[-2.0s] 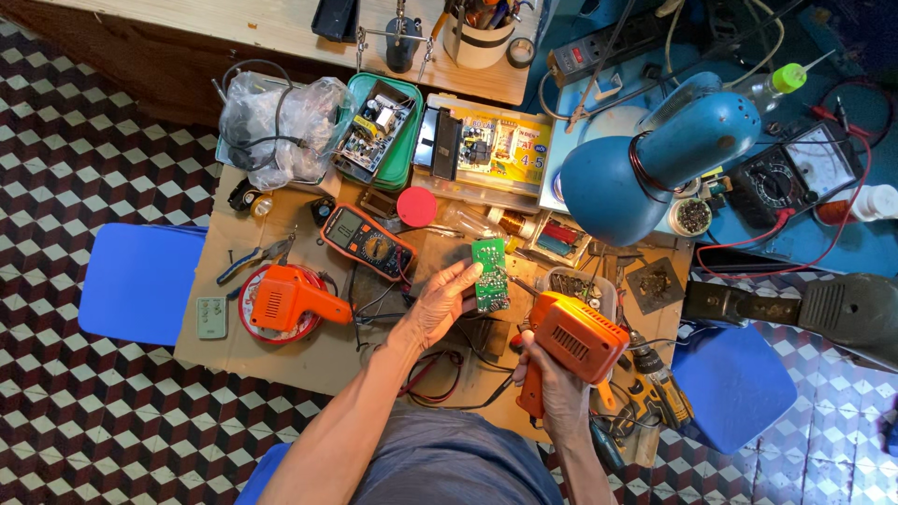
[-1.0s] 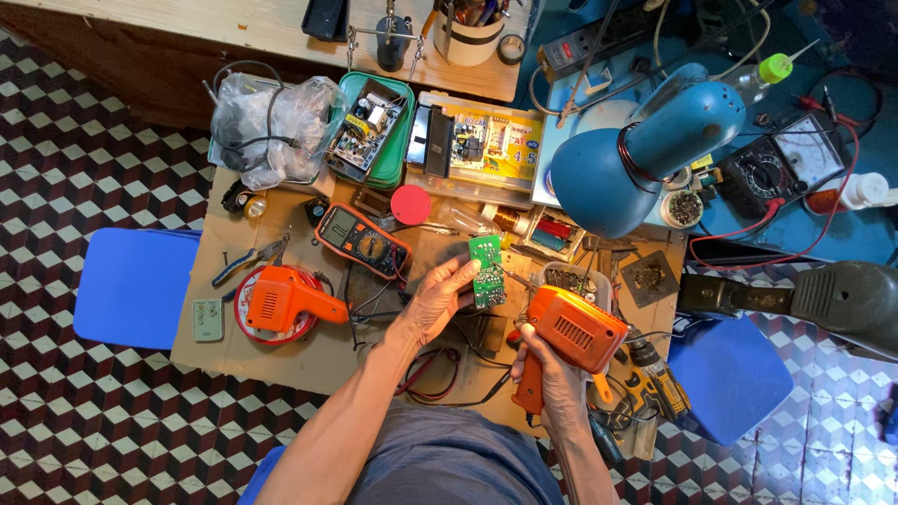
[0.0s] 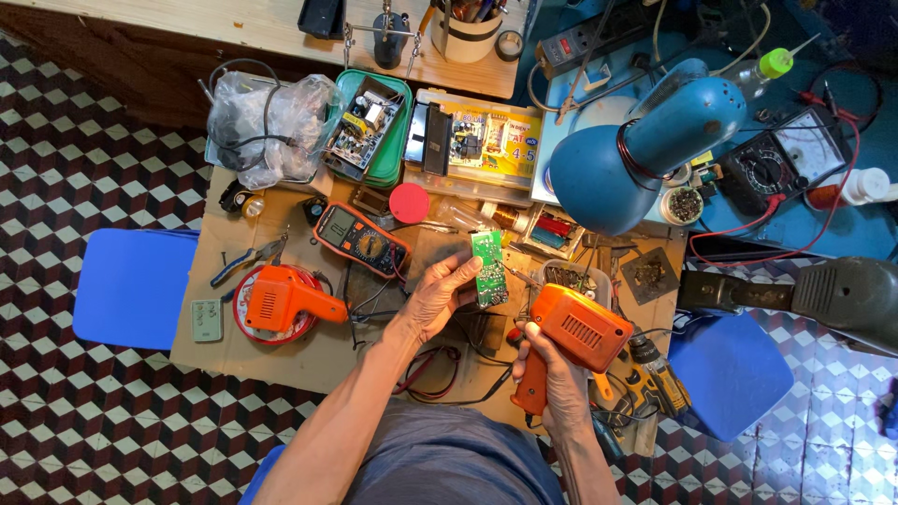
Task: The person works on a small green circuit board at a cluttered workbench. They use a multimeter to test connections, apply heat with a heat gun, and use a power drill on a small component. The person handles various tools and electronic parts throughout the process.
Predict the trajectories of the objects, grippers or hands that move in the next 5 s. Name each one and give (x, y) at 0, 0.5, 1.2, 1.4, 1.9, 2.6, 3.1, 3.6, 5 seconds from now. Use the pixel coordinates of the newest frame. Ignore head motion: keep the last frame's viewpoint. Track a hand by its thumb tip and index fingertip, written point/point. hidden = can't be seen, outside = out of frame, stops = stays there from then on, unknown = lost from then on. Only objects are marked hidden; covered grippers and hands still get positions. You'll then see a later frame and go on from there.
orange soldering gun: (571, 332) (570, 333) (571, 335) (584, 343) (575, 363) (560, 366) (556, 365) (557, 364) (662, 353)
right hand: (532, 331)/(525, 324) (531, 332)/(526, 325) (530, 332)/(526, 325) (540, 338)/(541, 324) (529, 361)/(534, 343) (515, 368)/(528, 351) (512, 368)/(535, 343) (514, 366)/(541, 335) (616, 328)/(623, 323)

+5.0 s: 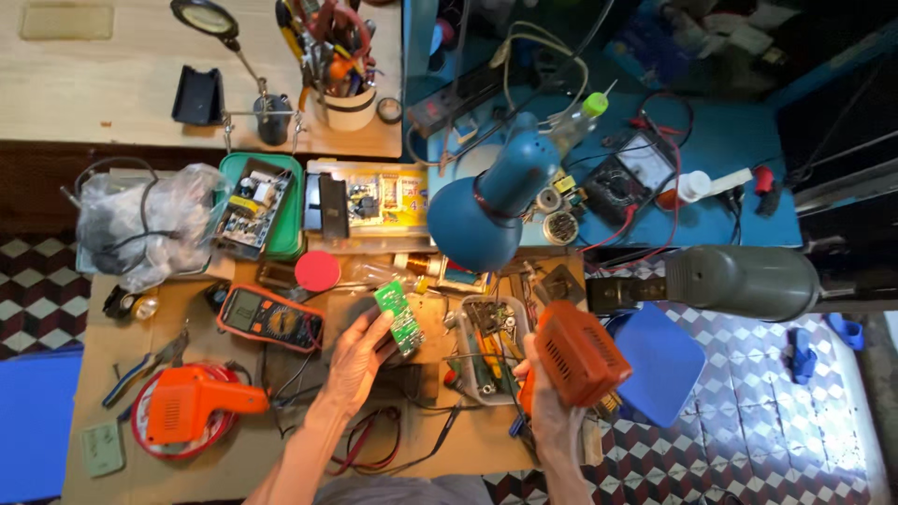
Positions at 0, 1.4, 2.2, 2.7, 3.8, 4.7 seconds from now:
small green circuit board: (400, 317) (396, 309) (385, 300) (399, 301) (434, 336) (402, 309)
orange soldering gun: (575, 359) (540, 367) (514, 370) (527, 375) (509, 335) (497, 379)
left hand: (385, 318)/(396, 302) (387, 312)/(397, 296) (396, 318)/(383, 301) (392, 330)/(379, 288) (425, 354)/(418, 323) (380, 300)/(406, 300)
right hand: (532, 346)/(538, 338) (498, 362)/(508, 342) (466, 378)/(470, 355) (478, 378)/(482, 360) (464, 339)/(471, 330) (454, 384)/(474, 352)

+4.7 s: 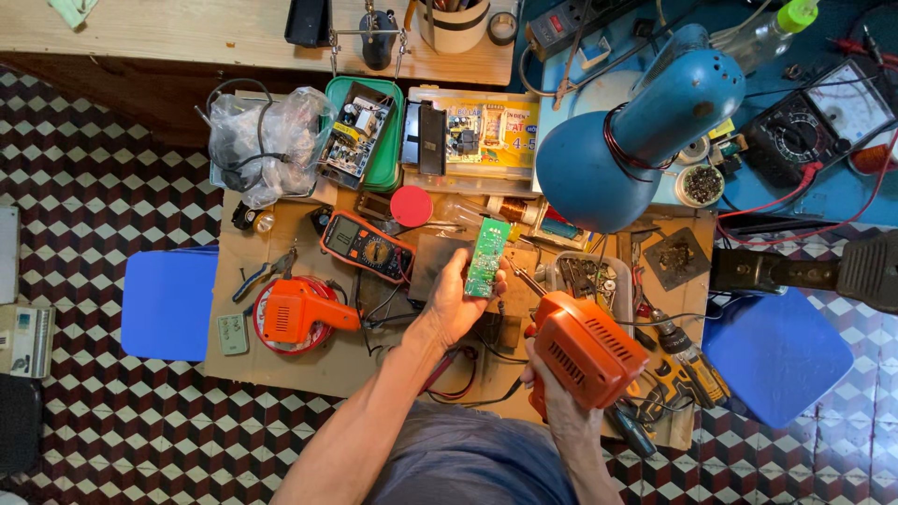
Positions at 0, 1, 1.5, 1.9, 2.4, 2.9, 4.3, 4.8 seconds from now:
small green circuit board: (487, 258) (485, 256) (487, 255) (493, 259) (489, 260) (492, 262) (531, 298) (525, 300)
orange soldering gun: (582, 352) (567, 333) (568, 330) (576, 334) (577, 336) (584, 344) (624, 313) (624, 312)
left hand: (466, 246)/(493, 250) (465, 247)/(492, 252) (467, 249)/(494, 253) (474, 252)/(498, 256) (467, 250)/(496, 250) (476, 245)/(499, 245) (510, 296)/(521, 281) (522, 317)/(523, 286)
right hand: (533, 349)/(560, 319) (519, 330)/(554, 295) (521, 331)/(534, 315) (526, 333)/(536, 318) (527, 334)/(534, 319) (535, 343)/(546, 321) (569, 302)/(575, 292) (572, 303)/(575, 295)

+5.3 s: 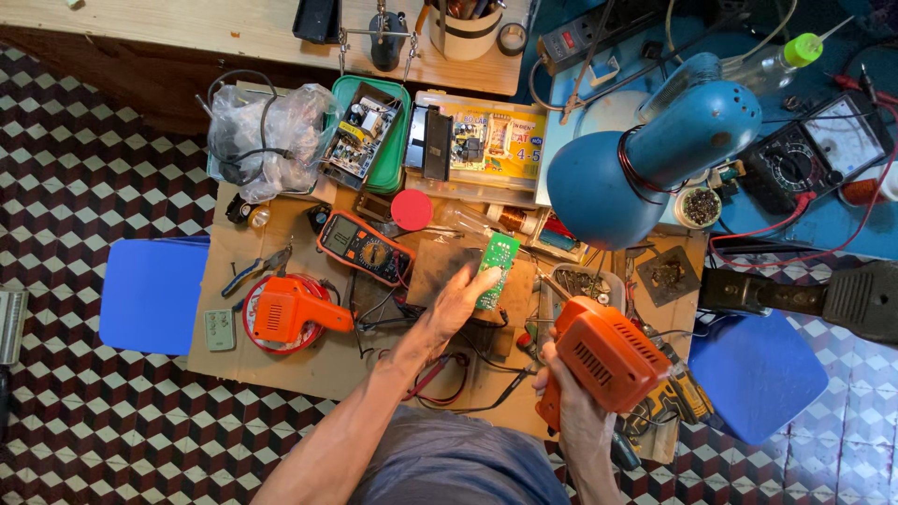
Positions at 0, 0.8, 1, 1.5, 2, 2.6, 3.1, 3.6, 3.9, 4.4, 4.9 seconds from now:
small green circuit board: (494, 271) (498, 274) (497, 275) (500, 276) (500, 276) (499, 276) (500, 277) (503, 277) (489, 282) (467, 276) (443, 262)
orange soldering gun: (603, 359) (588, 349) (587, 348) (590, 350) (588, 349) (588, 347) (589, 348) (592, 346) (600, 355) (606, 361) (615, 368)
left hand: (494, 273)/(501, 269) (497, 275)/(508, 272) (497, 275)/(509, 271) (500, 277)/(509, 271) (501, 278)/(510, 271) (500, 277)/(512, 271) (499, 277)/(512, 271) (502, 279)/(504, 268) (489, 284)/(481, 263) (462, 277)/(474, 282) (473, 294)/(461, 260)
right hand: (550, 349)/(559, 329) (542, 350)/(543, 331) (539, 347)/(543, 333) (541, 345)/(543, 332) (540, 346)/(540, 336) (541, 345)/(540, 336) (541, 346)/(541, 339) (545, 346)/(544, 336) (554, 351)/(551, 340) (560, 359)/(555, 349) (570, 360)/(565, 348)

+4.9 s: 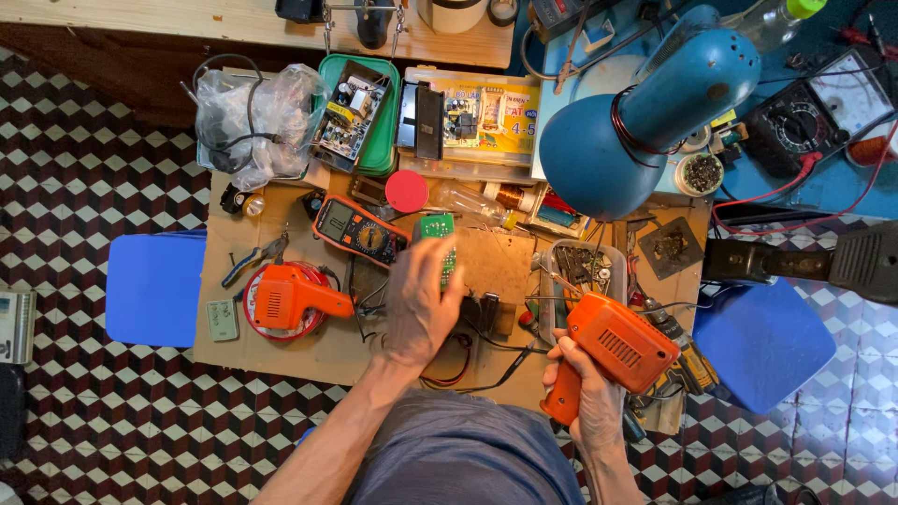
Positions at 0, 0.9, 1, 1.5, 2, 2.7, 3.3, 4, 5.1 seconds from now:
small green circuit board: (436, 248) (449, 234) stops
orange soldering gun: (613, 348) (638, 297) (640, 292) (622, 267) stops
orange digital multimeter: (361, 231) (361, 231) (361, 231) (361, 231) (338, 237) (384, 232) (388, 230) (386, 229) (371, 223)
left hand: (467, 279)/(454, 245) (468, 302)/(470, 293) (448, 303)/(450, 296) (345, 328)/(348, 320) (320, 362)/(331, 357) (301, 372)/(317, 367) (294, 360)/(311, 354) (300, 348)/(318, 343) (322, 356)/(334, 348)
right hand: (567, 342)/(562, 331) (629, 325)/(672, 312) (627, 319)/(674, 308) (619, 308)/(658, 291) (356, 292)/(347, 282) (385, 236)/(383, 235) (389, 244)/(387, 241) (375, 245)/(382, 240) (357, 321)/(364, 321)

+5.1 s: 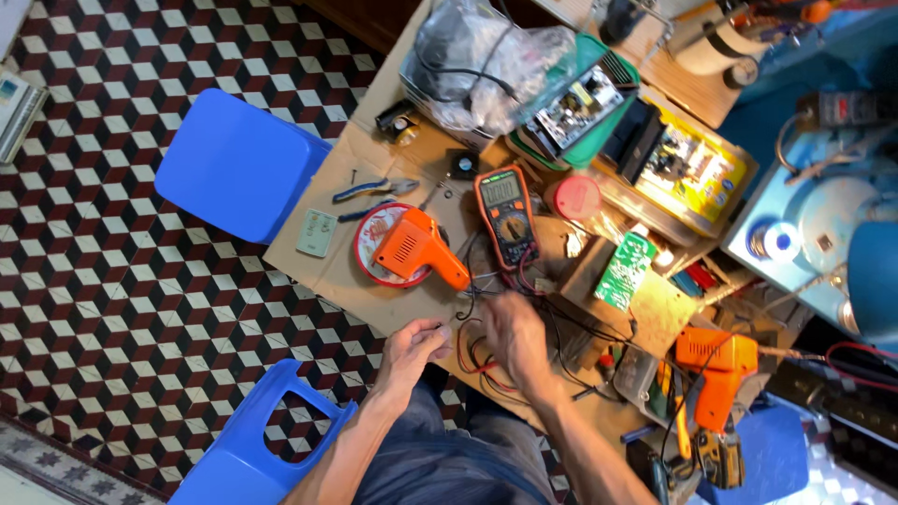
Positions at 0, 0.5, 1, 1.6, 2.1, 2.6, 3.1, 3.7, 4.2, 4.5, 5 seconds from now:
red test probe: (485, 368) (485, 368) (485, 368) (513, 383) (684, 448) (788, 434) (780, 403) (752, 368) (742, 372) (741, 374) (725, 371)
black test probe: hidden hidden (563, 405) (566, 397) (643, 470) (772, 432) (753, 401) (728, 374) (724, 378) (722, 380) (716, 372)
small dark electronic component: hidden hidden hidden hidden hidden (759, 374) (741, 316) (739, 311) (745, 335) (740, 335) (717, 330)
left hand: (443, 331)/(444, 325) (458, 341)/(464, 339) (483, 352)/(476, 339) (501, 389)/(496, 382) (683, 472)/(669, 452) (744, 384)/(746, 366) (735, 307)/(738, 308) (739, 323)/(731, 297) (749, 338)/(736, 322) (739, 338)/(737, 325) (710, 325)/(716, 329)
right hand: (488, 311)/(497, 315) (561, 348)/(566, 335) (577, 387)/(575, 377) (562, 399)/(576, 413) (678, 469)/(666, 452) (799, 443)/(783, 422) (785, 412)/(763, 394) (762, 384)/(748, 361) (760, 393)/(743, 374) (760, 396)/(750, 370) (757, 389)/(730, 370)

